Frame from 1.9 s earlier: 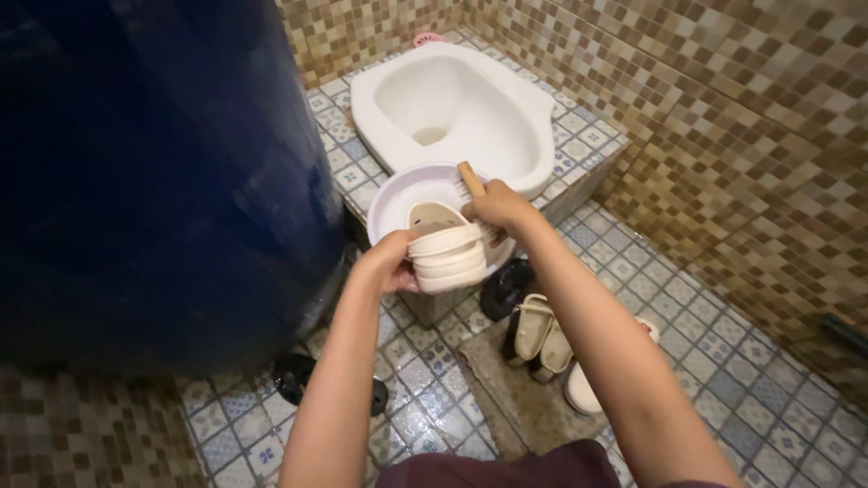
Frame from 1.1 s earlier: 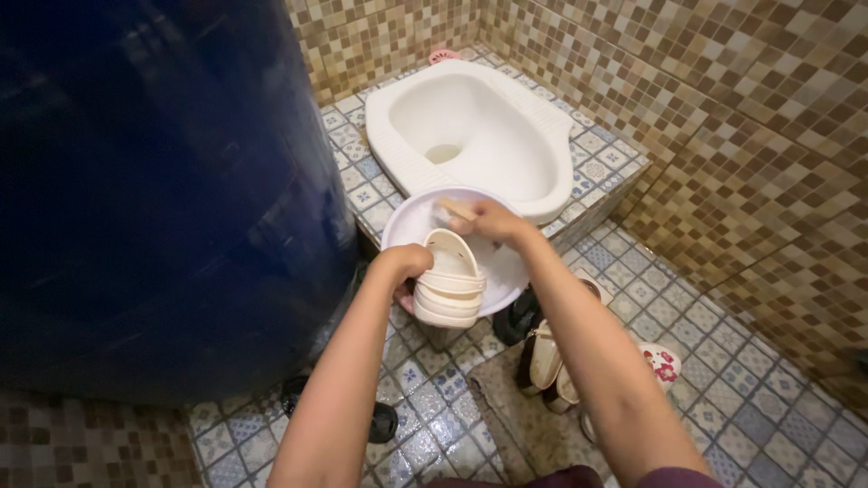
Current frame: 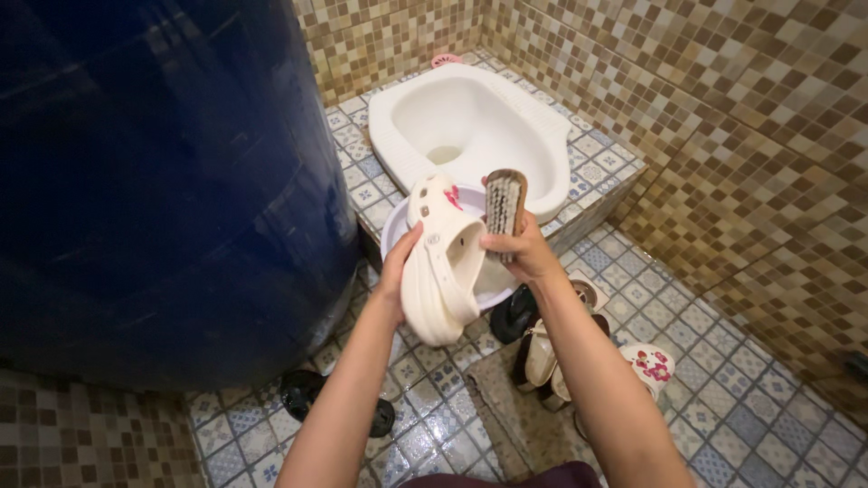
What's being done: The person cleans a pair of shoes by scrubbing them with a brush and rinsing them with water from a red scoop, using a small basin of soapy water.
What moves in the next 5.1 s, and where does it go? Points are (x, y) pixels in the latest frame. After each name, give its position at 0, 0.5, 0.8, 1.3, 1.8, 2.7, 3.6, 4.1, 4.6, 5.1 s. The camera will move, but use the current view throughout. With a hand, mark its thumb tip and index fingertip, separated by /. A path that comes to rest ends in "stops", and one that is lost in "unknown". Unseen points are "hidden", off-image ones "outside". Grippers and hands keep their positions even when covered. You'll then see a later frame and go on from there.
white clog with colorful charms: (442, 260) (428, 264) (430, 259) (549, 318) (553, 321) (530, 335) (549, 336) (558, 280) (537, 316) (521, 319)
wooden scrub brush: (503, 211) (480, 215) (467, 217) (569, 257) (574, 265) (542, 277) (568, 247) (550, 295) (578, 278) (572, 292)
left hand: (418, 226)/(448, 229) (416, 246)/(417, 206) (426, 245)/(397, 199) (563, 300)/(544, 237) (560, 307)/(553, 254) (511, 279)/(526, 266) (551, 314)/(537, 245) (557, 285)/(541, 236) (521, 316)/(541, 272) (489, 299)/(522, 276)
right hand: (489, 243)/(492, 189) (461, 257)/(463, 225) (456, 242)/(455, 185) (550, 282)/(556, 239) (553, 271)/(562, 234) (530, 301)/(534, 255) (554, 265)/(568, 219) (525, 315)/(536, 274) (561, 294)/(588, 249) (562, 321)/(570, 271)

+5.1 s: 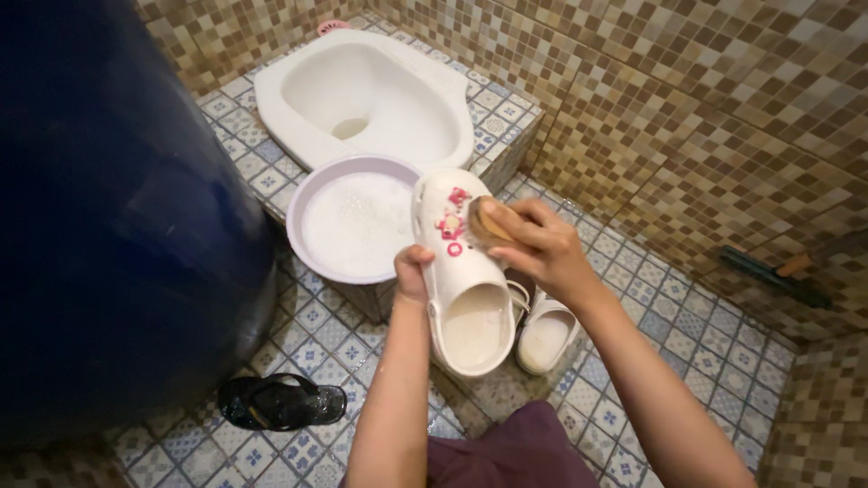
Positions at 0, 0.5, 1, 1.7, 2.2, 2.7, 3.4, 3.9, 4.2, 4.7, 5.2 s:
white clog with colorful charms: (461, 268) (457, 270) (457, 275) (476, 289) (467, 282) (463, 268) (452, 260) (444, 264) (436, 257) (447, 253) (454, 247)
wooden scrub brush: (494, 226) (491, 240) (510, 217) (509, 190) (499, 186) (511, 218) (481, 203) (456, 243) (491, 248) (472, 256) (445, 300)
left hand: (426, 256)/(454, 227) (417, 260)/(443, 230) (416, 270)/(464, 210) (439, 280)/(469, 228) (422, 273)/(460, 229) (417, 266)/(457, 225) (415, 254)/(450, 208) (409, 257)/(444, 187) (402, 265)/(441, 189) (434, 255)/(455, 201) (444, 243)/(446, 189)
right hand: (491, 256)/(487, 205) (485, 275)/(481, 225) (498, 230)/(508, 184) (511, 203)/(510, 172) (500, 202)/(497, 160) (505, 217)/(521, 176) (475, 228)/(489, 179) (462, 276)/(459, 223) (485, 282)/(479, 229) (478, 294)/(458, 256) (457, 310)/(432, 292)

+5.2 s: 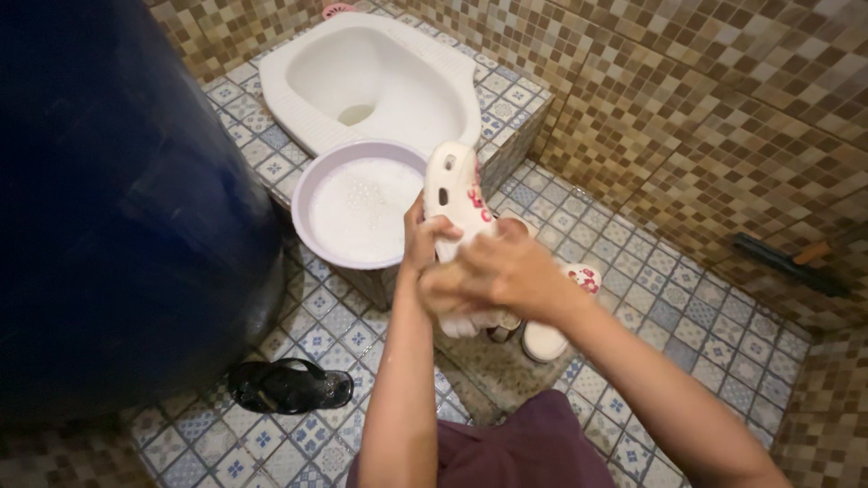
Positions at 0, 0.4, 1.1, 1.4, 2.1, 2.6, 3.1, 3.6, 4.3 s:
white clog with colorful charms: (458, 233) (458, 232) (475, 249) (471, 229) (488, 249) (479, 258) (475, 259) (477, 251) (457, 267)
wooden scrub brush: (449, 286) (458, 279) (497, 172) (463, 247) (484, 170) (468, 209) (495, 192) (500, 160) (499, 195)
left hand: (449, 229)/(451, 173) (440, 229)/(446, 175) (444, 201)/(464, 207) (428, 199)/(472, 189) (469, 214)/(471, 185) (467, 232)/(458, 167) (461, 250)/(467, 166) (430, 194)/(461, 185) (422, 241)/(436, 196)
right hand: (461, 297)/(436, 277) (463, 300)/(443, 276) (478, 219)/(480, 180) (469, 267)/(448, 246) (471, 210)/(468, 159) (469, 238)/(458, 195) (496, 224)/(490, 170) (485, 185)/(501, 130) (498, 217)/(491, 174)

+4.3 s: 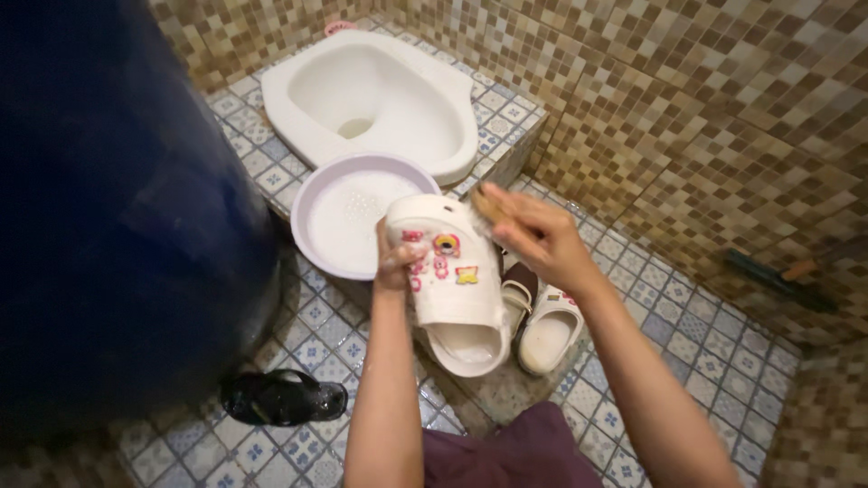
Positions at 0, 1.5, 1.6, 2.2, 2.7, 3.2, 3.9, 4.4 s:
white clog with colorful charms: (450, 281) (439, 271) (443, 272) (433, 259) (456, 243) (446, 203) (473, 216) (449, 180)
wooden scrub brush: (491, 210) (476, 234) (474, 214) (441, 225) (471, 219) (509, 204) (492, 197) (481, 205)
left hand: (416, 255)/(431, 211) (381, 238)/(379, 233) (389, 242)/(384, 233) (400, 227)/(388, 201) (446, 189)/(429, 171) (397, 189)/(438, 164) (441, 188)/(487, 177) (437, 164)/(450, 143)
right hand: (491, 231)/(483, 190) (477, 257)/(482, 214) (471, 238)/(478, 193) (447, 253)/(438, 211) (482, 254)/(466, 203) (501, 229)/(506, 169) (505, 226)/(500, 168) (468, 242)/(448, 207)

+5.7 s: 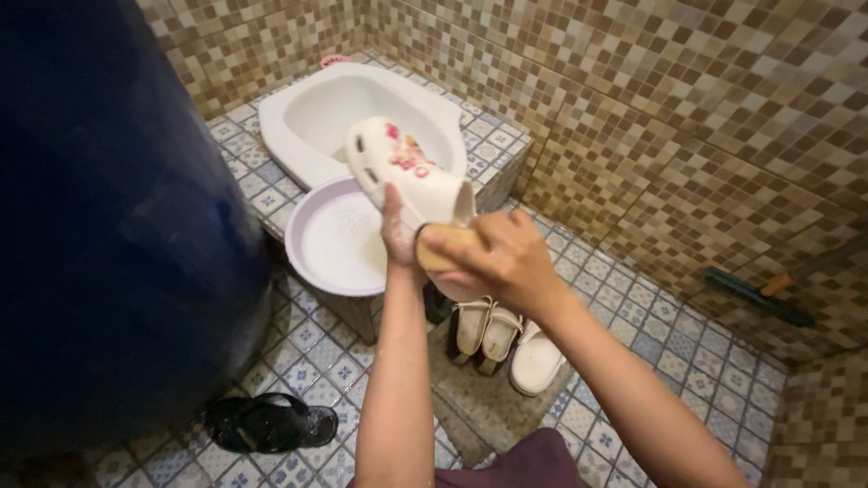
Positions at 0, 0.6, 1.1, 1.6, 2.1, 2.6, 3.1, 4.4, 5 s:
white clog with colorful charms: (418, 201) (414, 208) (429, 213) (395, 200) (409, 210) (402, 215) (433, 207) (331, 223) (331, 233)
wooden scrub brush: (446, 248) (508, 224) (516, 228) (498, 235) (498, 231) (496, 261) (445, 233) (405, 219) (392, 206)
left hand: (386, 191)/(422, 163) (353, 202)/(386, 162) (387, 205)/(416, 173) (365, 215)/(378, 163) (373, 212)/(397, 167) (360, 215)/(380, 188) (404, 206)/(435, 186) (266, 210)/(294, 179) (271, 230)/(295, 204)
right hand: (445, 278)/(432, 240) (502, 210)/(502, 185) (511, 244)/(513, 193) (492, 264)/(498, 221) (491, 256)/(495, 216) (479, 283)/(503, 230) (441, 264)/(434, 219) (398, 224)/(407, 213) (388, 214)/(395, 201)

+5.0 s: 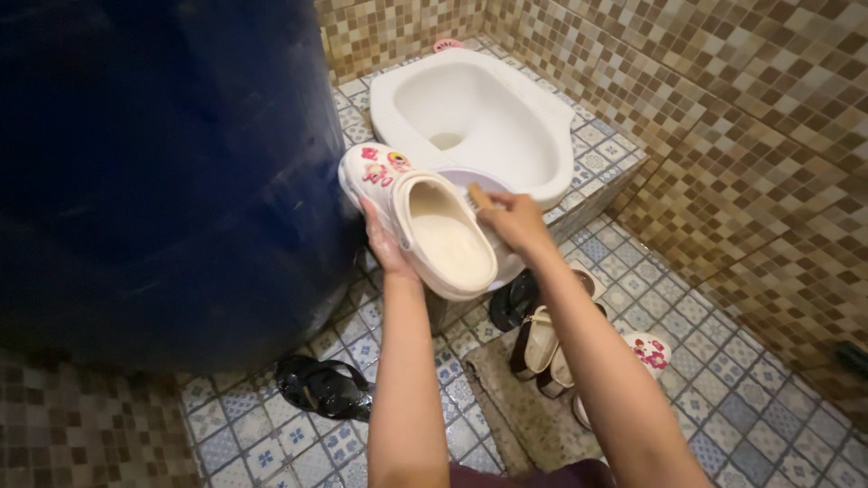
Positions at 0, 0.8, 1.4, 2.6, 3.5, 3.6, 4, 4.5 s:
white clog with colorful charms: (415, 217) (500, 210) (507, 217) (476, 217) (485, 222) (485, 225) (471, 215) (469, 208)
wooden scrub brush: (481, 202) (521, 219) hidden (497, 249) (531, 247) (518, 249) (515, 285) (526, 270)
left hand: (362, 203)/(386, 181) (466, 205)/(488, 177) (472, 203)/(503, 182) (434, 196)/(474, 172) (450, 201)/(480, 180) (451, 205)/(478, 182) (428, 198)/(459, 175) (436, 195)/(461, 170)
right hand: (477, 209)/(484, 196) (508, 247)/(512, 223) (511, 223)/(515, 210) (509, 271)/(518, 259) (511, 270)/(516, 229) (517, 264)/(520, 238) (518, 313)/(514, 269) (522, 296)/(525, 257)

